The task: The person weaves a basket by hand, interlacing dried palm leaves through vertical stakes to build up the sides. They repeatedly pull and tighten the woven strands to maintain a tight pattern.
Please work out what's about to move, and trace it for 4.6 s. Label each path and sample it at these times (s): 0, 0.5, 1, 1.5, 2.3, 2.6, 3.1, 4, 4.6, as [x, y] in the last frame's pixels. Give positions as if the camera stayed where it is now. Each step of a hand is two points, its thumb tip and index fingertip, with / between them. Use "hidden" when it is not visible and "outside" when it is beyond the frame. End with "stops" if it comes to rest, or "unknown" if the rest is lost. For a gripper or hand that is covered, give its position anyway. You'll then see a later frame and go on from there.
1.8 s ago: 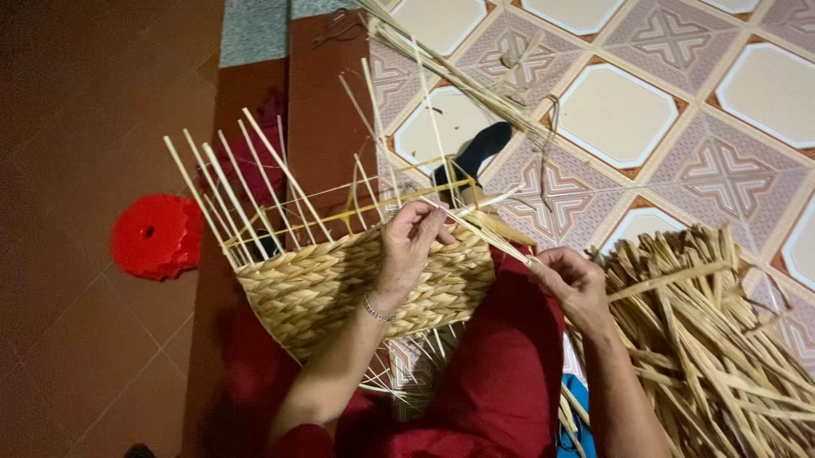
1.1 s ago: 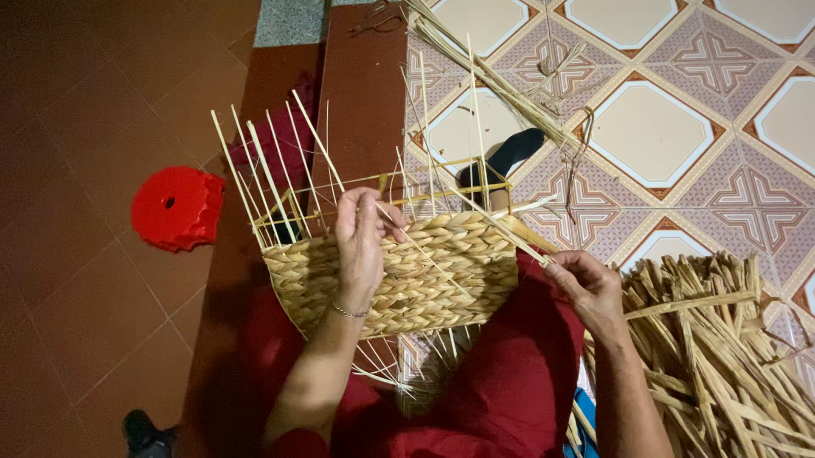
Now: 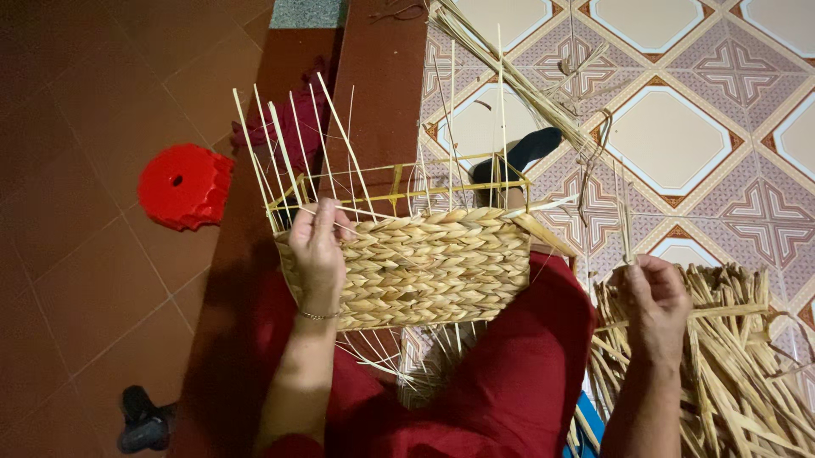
small bunch of thin pale sticks: [627, 229] [507, 256] [582, 232] [664, 250] [648, 269] [647, 274] [685, 237] [698, 244] [673, 240]
long thin pale stick: [344, 228] [420, 230] [482, 238] [604, 270] [551, 272] [542, 306] [546, 307] [507, 286] [452, 258]
left hand: [327, 202]/[338, 210] [372, 198]/[380, 201] [459, 219]/[473, 216] [600, 268]/[615, 244] [571, 237]/[579, 238] [570, 302]/[569, 304] [548, 320]/[543, 324] [494, 291]/[503, 285] [462, 262]/[465, 266]
right hand: [630, 266]/[631, 259] [523, 296]/[517, 281] [570, 267]/[567, 260] [629, 277]/[630, 274] [672, 241]/[675, 226] [694, 240]/[699, 223] [703, 232]/[707, 221] [714, 241]/[718, 231] [686, 234]/[696, 225]

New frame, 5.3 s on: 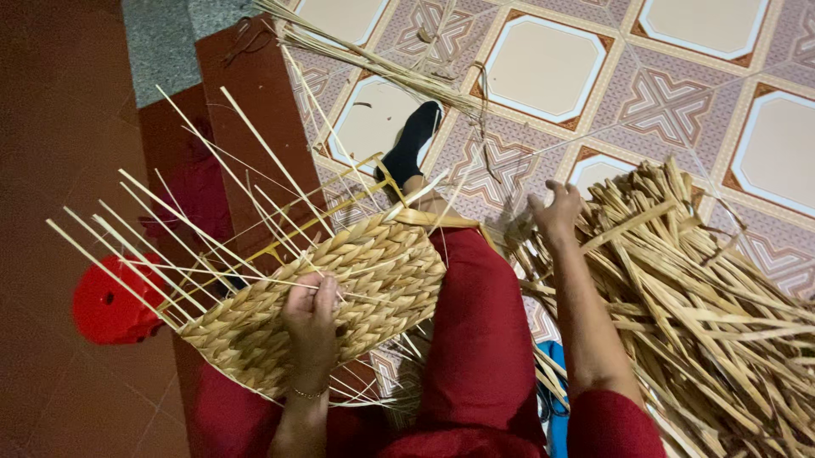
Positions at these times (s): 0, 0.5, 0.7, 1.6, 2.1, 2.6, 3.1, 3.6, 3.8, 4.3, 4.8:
long thin pale stick: [280, 282] [263, 277] [262, 275] [498, 243] [528, 234] [495, 253] [460, 285] [447, 287] [439, 288] [453, 292] [471, 272]
left hand: [331, 279]/[336, 279] [332, 276]/[336, 272] [338, 276]/[343, 265] [510, 246]/[512, 240] [504, 187]/[490, 170] [487, 232]/[495, 225] [424, 232]/[428, 233] [399, 233]/[402, 225] [404, 236]/[404, 229] [415, 236]/[413, 219] [450, 222]/[452, 215]
right hand: [546, 186]/[556, 175] [438, 238]/[423, 225] [473, 238]/[460, 225] [518, 227]/[516, 227] [540, 223]/[538, 227] [506, 272]/[511, 271] [451, 281]/[448, 277] [433, 271]/[429, 267] [436, 275]/[427, 271] [447, 270]/[442, 268] [479, 247]/[475, 250]

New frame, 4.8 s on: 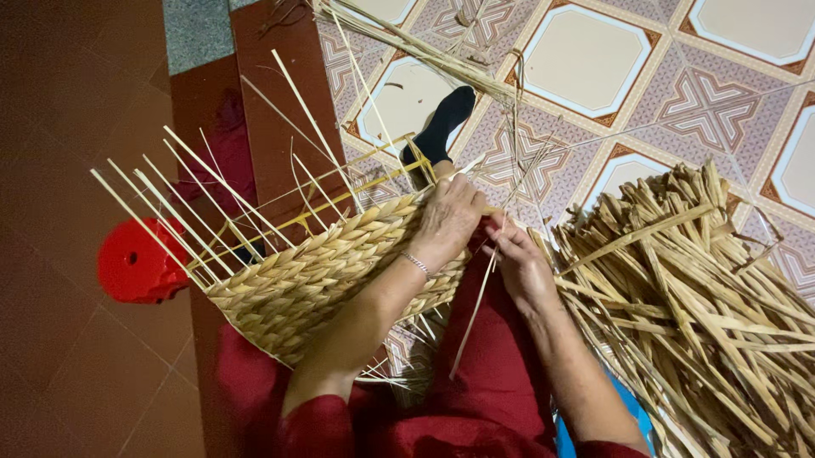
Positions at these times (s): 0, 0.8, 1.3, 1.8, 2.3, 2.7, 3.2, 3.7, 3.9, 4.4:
long thin pale stick: [490, 261] [469, 263] [470, 266] [472, 265] [472, 264] [472, 262] [469, 264] stops
long dried palm leaf strand: [494, 211] [505, 290] [538, 219] [541, 207] [541, 207] [541, 207] [513, 179] [510, 138] [513, 131] [508, 116]
left hand: [472, 209]/[475, 202] [433, 197]/[434, 186] [436, 168]/[437, 161] [467, 186]/[457, 145] [444, 181]/[452, 147] [431, 190]/[433, 183] [426, 193]/[426, 187] [434, 201]/[430, 189] [431, 197]/[425, 193] [424, 197]/[422, 189]
right hand: [500, 236]/[496, 238] [462, 205]/[463, 198] [449, 203]/[446, 194] [450, 204]/[447, 196] [446, 208]/[443, 180] [447, 202]/[444, 190] [443, 189]/[442, 178] [444, 184]/[476, 157] [456, 192]/[474, 185] [449, 175]/[447, 169]

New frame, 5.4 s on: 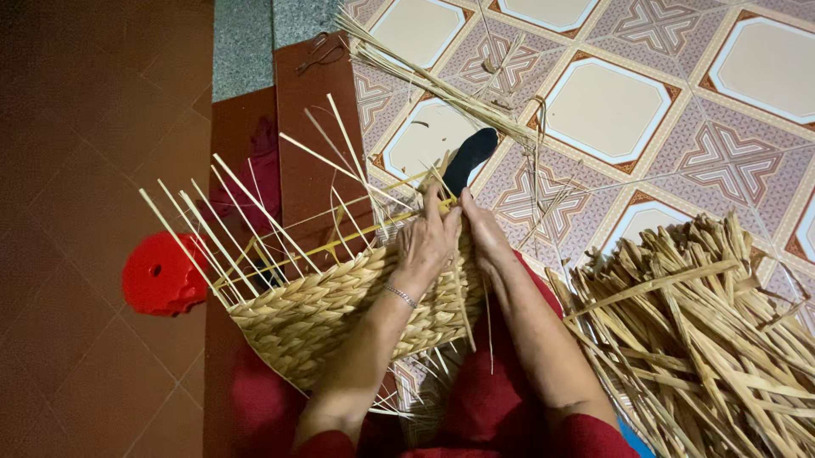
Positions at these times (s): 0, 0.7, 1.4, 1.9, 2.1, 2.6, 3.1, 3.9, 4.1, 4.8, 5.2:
long dried palm leaf strand: [439, 178] [447, 212] [317, 305] [282, 279] [294, 256] [311, 295] [405, 238] [454, 242] [454, 240] [358, 266] [335, 275]
left hand: [451, 212]/[434, 188] [460, 269]/[464, 268] [340, 294]/[338, 299] [450, 296]/[449, 286] [400, 250]/[419, 222] [401, 250]/[401, 243] [414, 238]/[410, 223] [459, 253]/[451, 230] [456, 249]/[449, 229] [399, 249]/[399, 241] [370, 270]/[361, 268]
right hand: [467, 192]/[450, 209] [455, 231]/[456, 220] [463, 241]/[455, 224] [455, 229]/[450, 203] [454, 229]/[450, 209] [450, 230]/[444, 221] [448, 232]/[445, 223] [451, 232]/[453, 223] [452, 234]/[453, 223] [478, 215]/[476, 202] [464, 216]/[471, 203]

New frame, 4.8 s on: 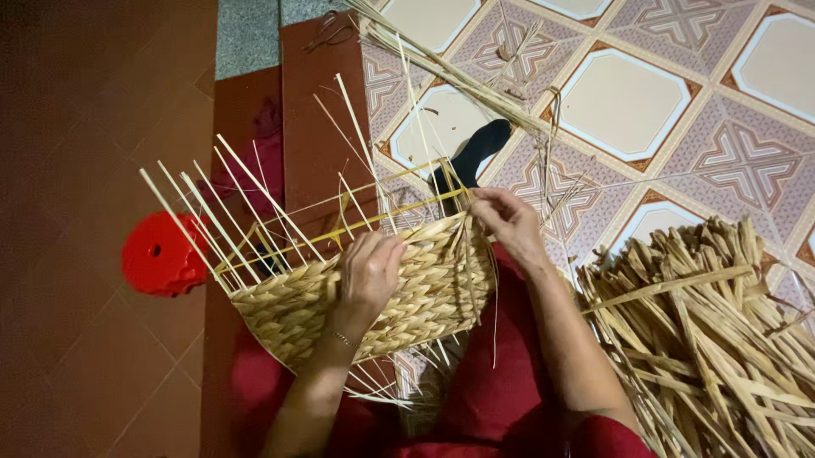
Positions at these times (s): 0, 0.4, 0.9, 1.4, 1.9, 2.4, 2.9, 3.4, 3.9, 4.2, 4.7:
long dried palm leaf strand: [357, 254] [332, 263] [320, 264] [328, 274] [328, 274] [328, 284] [329, 281] [327, 285] [328, 289] [360, 300] [347, 302]
flat dried palm leaf strand: [672, 285] [672, 285] [672, 285] [652, 239] [437, 274] [420, 346] [443, 261] [558, 191] [496, 288] [425, 281] [406, 238]
left hand: [398, 239]/[399, 231] [368, 259]/[359, 257] [309, 270]/[301, 278] [351, 274]/[346, 270] [439, 272]/[455, 266] [416, 240]/[418, 235] [461, 222]/[459, 201] [441, 245]/[447, 230] [462, 230]/[473, 209] [469, 233]/[469, 223] [451, 229]/[450, 211]
right hand: [480, 207]/[478, 194] [465, 208]/[473, 195] [575, 237]/[581, 240] [604, 260]/[610, 254] [453, 319]/[465, 316] [483, 219]/[486, 211] [485, 201]/[499, 183] [612, 179]/[635, 176] [508, 302]/[527, 300] [485, 311]/[490, 300] [464, 220]/[460, 203]

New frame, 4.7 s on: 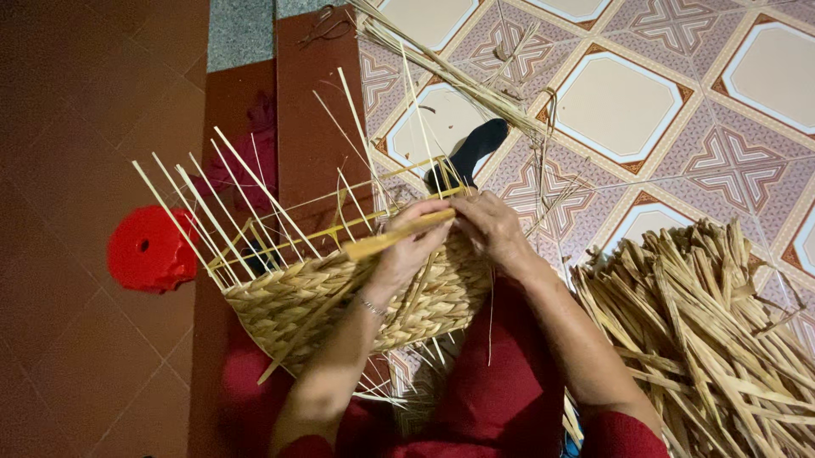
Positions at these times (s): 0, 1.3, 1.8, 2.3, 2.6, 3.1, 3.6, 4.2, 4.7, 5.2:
long dried palm leaf strand: [337, 299] [360, 291] [347, 311] [258, 212] [259, 150] [324, 257] [323, 292] [328, 280] [365, 295] [406, 310]
flat dried palm leaf strand: [401, 233] [392, 235] [374, 240] [381, 244] [388, 251] [399, 263] [410, 274] [403, 227] [399, 211] [390, 235]
left hand: [444, 228]/[444, 210] [402, 231]/[410, 222] [400, 262]/[411, 234] [435, 246]/[439, 237] [427, 196]/[425, 184] [420, 245]/[424, 224] [387, 243]/[388, 233] [382, 229]/[387, 223] [407, 207]/[406, 199] [401, 244]/[388, 226]
right hand: [457, 219]/[454, 201] [447, 203]/[447, 199] [439, 210]/[430, 200] [441, 213]/[439, 208] [445, 212]/[441, 206] [441, 211]/[432, 205] [433, 201]/[439, 205] [427, 222]/[419, 211] [431, 214]/[432, 211] [428, 227]/[425, 220]

